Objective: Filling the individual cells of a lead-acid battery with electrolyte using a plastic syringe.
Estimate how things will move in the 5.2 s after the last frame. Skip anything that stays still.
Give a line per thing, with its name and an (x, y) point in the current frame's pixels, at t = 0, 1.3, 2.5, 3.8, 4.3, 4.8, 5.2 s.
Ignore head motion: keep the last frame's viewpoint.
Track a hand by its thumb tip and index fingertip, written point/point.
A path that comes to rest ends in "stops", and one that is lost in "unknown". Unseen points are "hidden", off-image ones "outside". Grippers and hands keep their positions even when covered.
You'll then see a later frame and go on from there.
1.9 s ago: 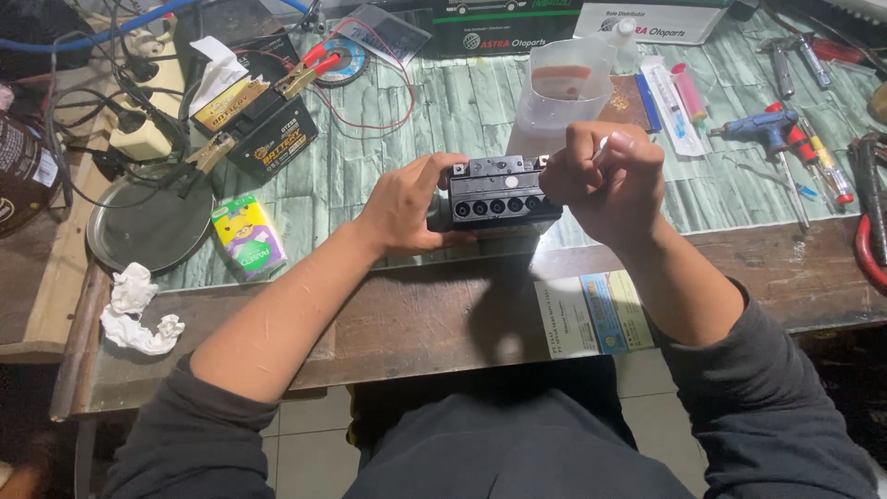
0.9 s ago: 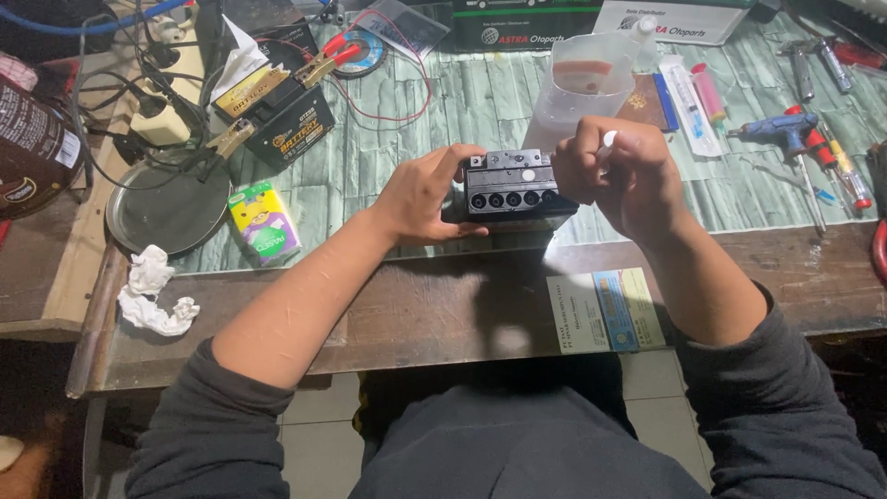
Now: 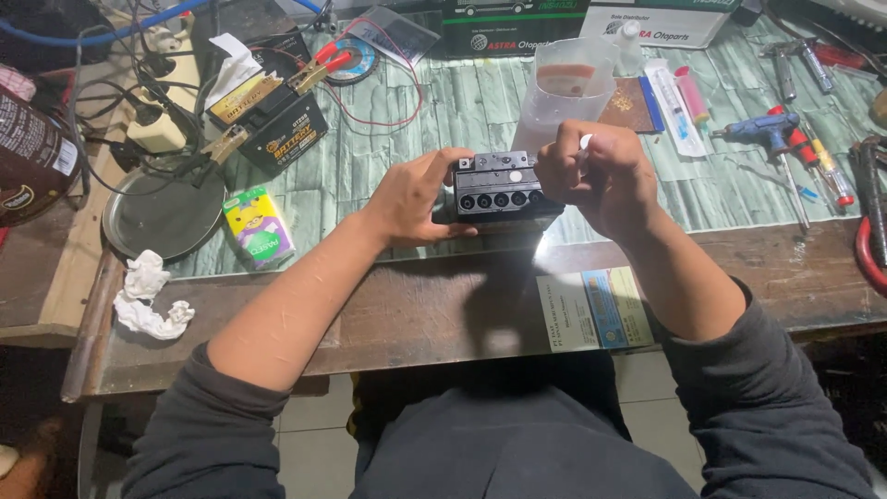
clear plastic syringe with white plunger: (579, 158) (591, 160) (587, 161) (598, 163) (595, 88) (593, 32) (580, 50)
left hand: (481, 229)/(473, 158) (479, 233)/(470, 161) (480, 230)/(473, 158) (462, 225)/(466, 153) outside (592, 112)/(598, 46) (575, 91)/(573, 67)
right hand: (591, 142)/(574, 185) (599, 137)/(593, 135) (590, 145)/(584, 129) (614, 159)/(592, 175) unknown

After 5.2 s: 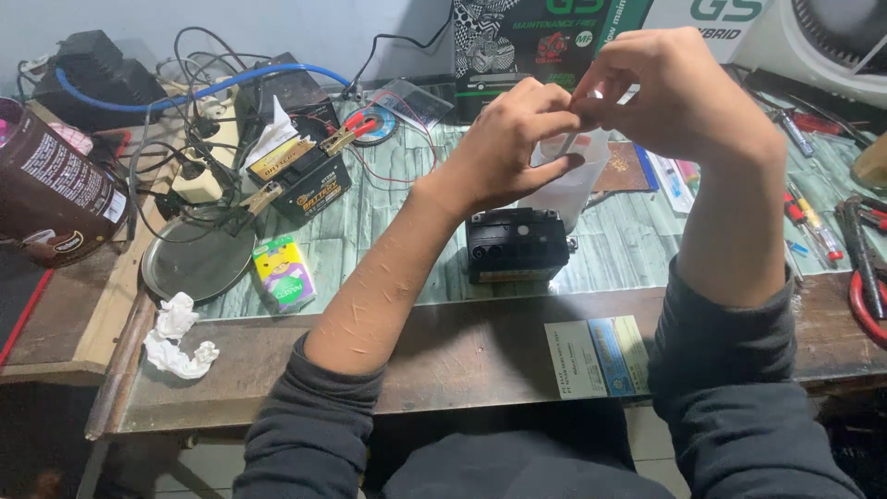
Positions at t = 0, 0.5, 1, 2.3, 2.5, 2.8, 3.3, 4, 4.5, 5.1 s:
clear plastic syringe with white plunger: (579, 125) (573, 133) (564, 133) (567, 129) (573, 129) (565, 132) (566, 129) (570, 153) (559, 164) (556, 172)
left hand: (577, 158)/(574, 139) (582, 164)/(590, 139) (577, 161)/(577, 134) (578, 166)/(578, 132) (580, 165)/(580, 130) (574, 170)/(574, 135) (575, 174)/(576, 135) (556, 156)/(540, 154) (584, 160)/(564, 128) (571, 165)/(563, 149)

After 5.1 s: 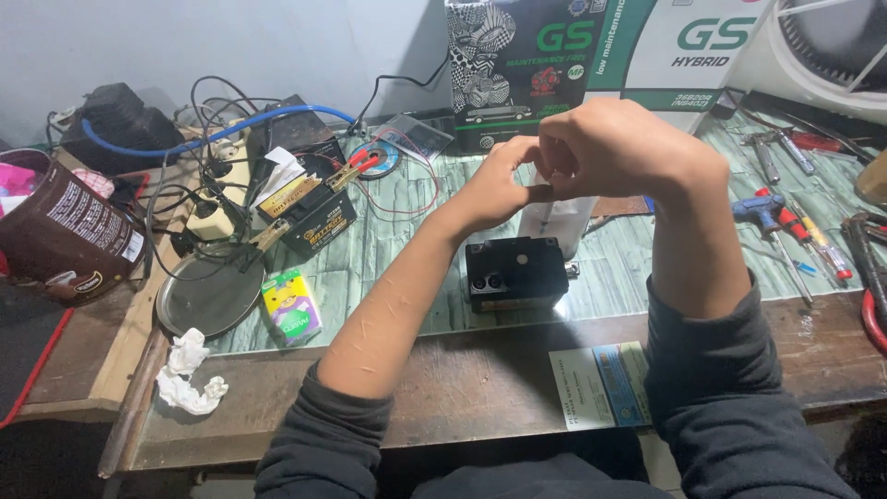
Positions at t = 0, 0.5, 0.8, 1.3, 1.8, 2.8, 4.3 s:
clear plastic syringe with white plunger: (552, 198) (553, 194) (553, 189) (551, 181) (546, 179) stops
left hand: (566, 191)/(558, 176) (565, 198)/(559, 175) (563, 197)/(563, 174) (556, 193)/(567, 174) (558, 190)/(541, 184) (558, 192)/(539, 185) (565, 182)/(543, 175)
right hand: (548, 192)/(567, 171) (539, 201)/(563, 166) (537, 205)/(566, 165) (538, 200)/(569, 151) (541, 175)/(570, 146) (563, 170)/(575, 150) (551, 158)/(569, 142)

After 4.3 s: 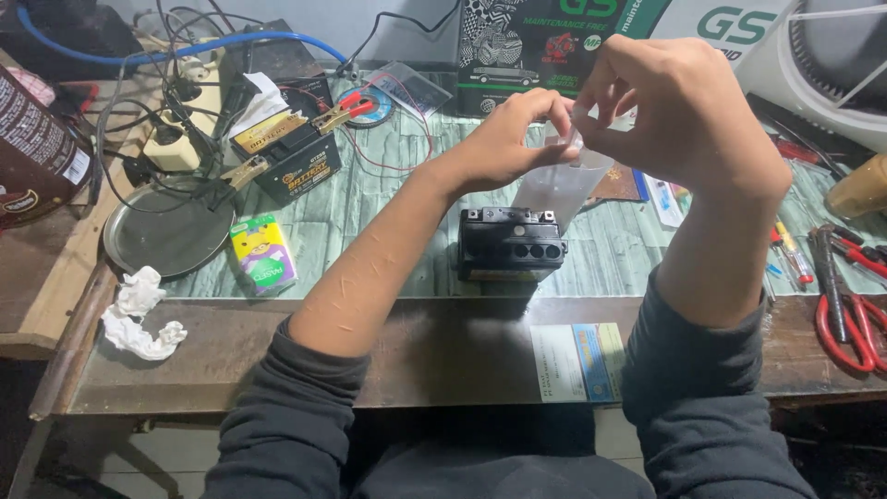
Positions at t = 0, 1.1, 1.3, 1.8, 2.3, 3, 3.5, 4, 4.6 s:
clear plastic syringe with white plunger: (568, 141) (619, 170) (627, 180) (569, 126) (567, 102) (526, 174) (515, 185) (513, 192) (510, 225)
left hand: (584, 152)/(559, 143) (637, 176)/(613, 167) (634, 182)/(614, 180) (579, 131)/(542, 120) (547, 83)/(531, 63) (564, 141)/(517, 130) (550, 131)/(513, 121) (546, 128)/(510, 118) (557, 171)/(511, 205)
right hand: (573, 125)/(596, 110) (664, 142)/(619, 180) (685, 169)/(610, 205) (619, 113)/(548, 172) (608, 32)/(564, 144) (555, 129)/(536, 201) (527, 143)/(530, 215) (525, 160)/(524, 221) (567, 195)/(568, 180)

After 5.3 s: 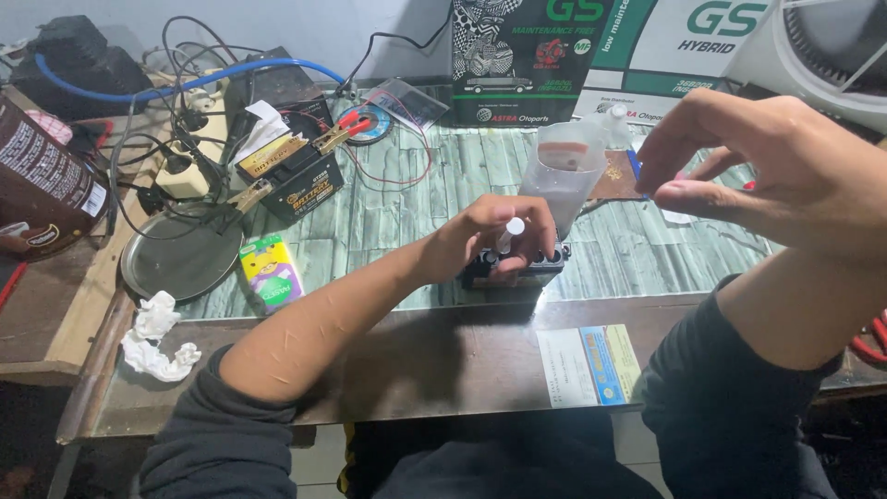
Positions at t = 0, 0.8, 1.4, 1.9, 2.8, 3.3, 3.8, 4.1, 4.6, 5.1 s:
left hand: (515, 213)/(542, 253) (522, 216)/(528, 257) (513, 204)/(520, 243) (508, 204)/(519, 248) (494, 204)/(523, 245) (499, 203)/(534, 240) (502, 202)/(534, 239) (501, 201)/(527, 241) stops
right hand: (658, 199)/(646, 163) (611, 230)/(602, 189) (548, 239)/(553, 207) (525, 219)/(548, 210) (510, 223)/(533, 217) (512, 221)/(540, 216) (520, 221)/(537, 214) (525, 217)/(542, 212) (518, 226)/(548, 211) (518, 227)/(540, 217)

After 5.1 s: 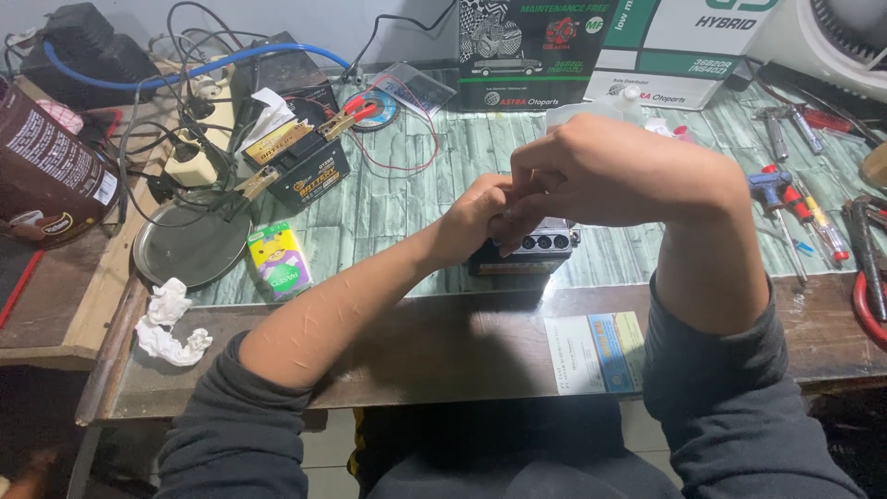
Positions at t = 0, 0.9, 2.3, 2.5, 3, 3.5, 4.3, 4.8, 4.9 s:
clear plastic syringe with white plunger: (506, 215) (568, 156) (607, 114) (610, 104) (604, 127) (599, 119) (600, 134) (602, 124) (598, 123)
left hand: (507, 189)/(535, 226) (581, 151)/(612, 154) (588, 150)/(615, 107) (582, 152)/(613, 110) (578, 170)/(611, 134) (578, 158)/(595, 136) (591, 187)/(582, 163) (582, 166)/(582, 144) (576, 165)/(582, 144)
right hand: (525, 213)/(548, 203) (532, 166)/(598, 157) (635, 84)/(633, 74) (626, 81)/(630, 79) (634, 108)/(646, 130) (632, 115)/(628, 111) (626, 123)/(629, 102) (607, 133)/(631, 96) (605, 131)/(629, 96)

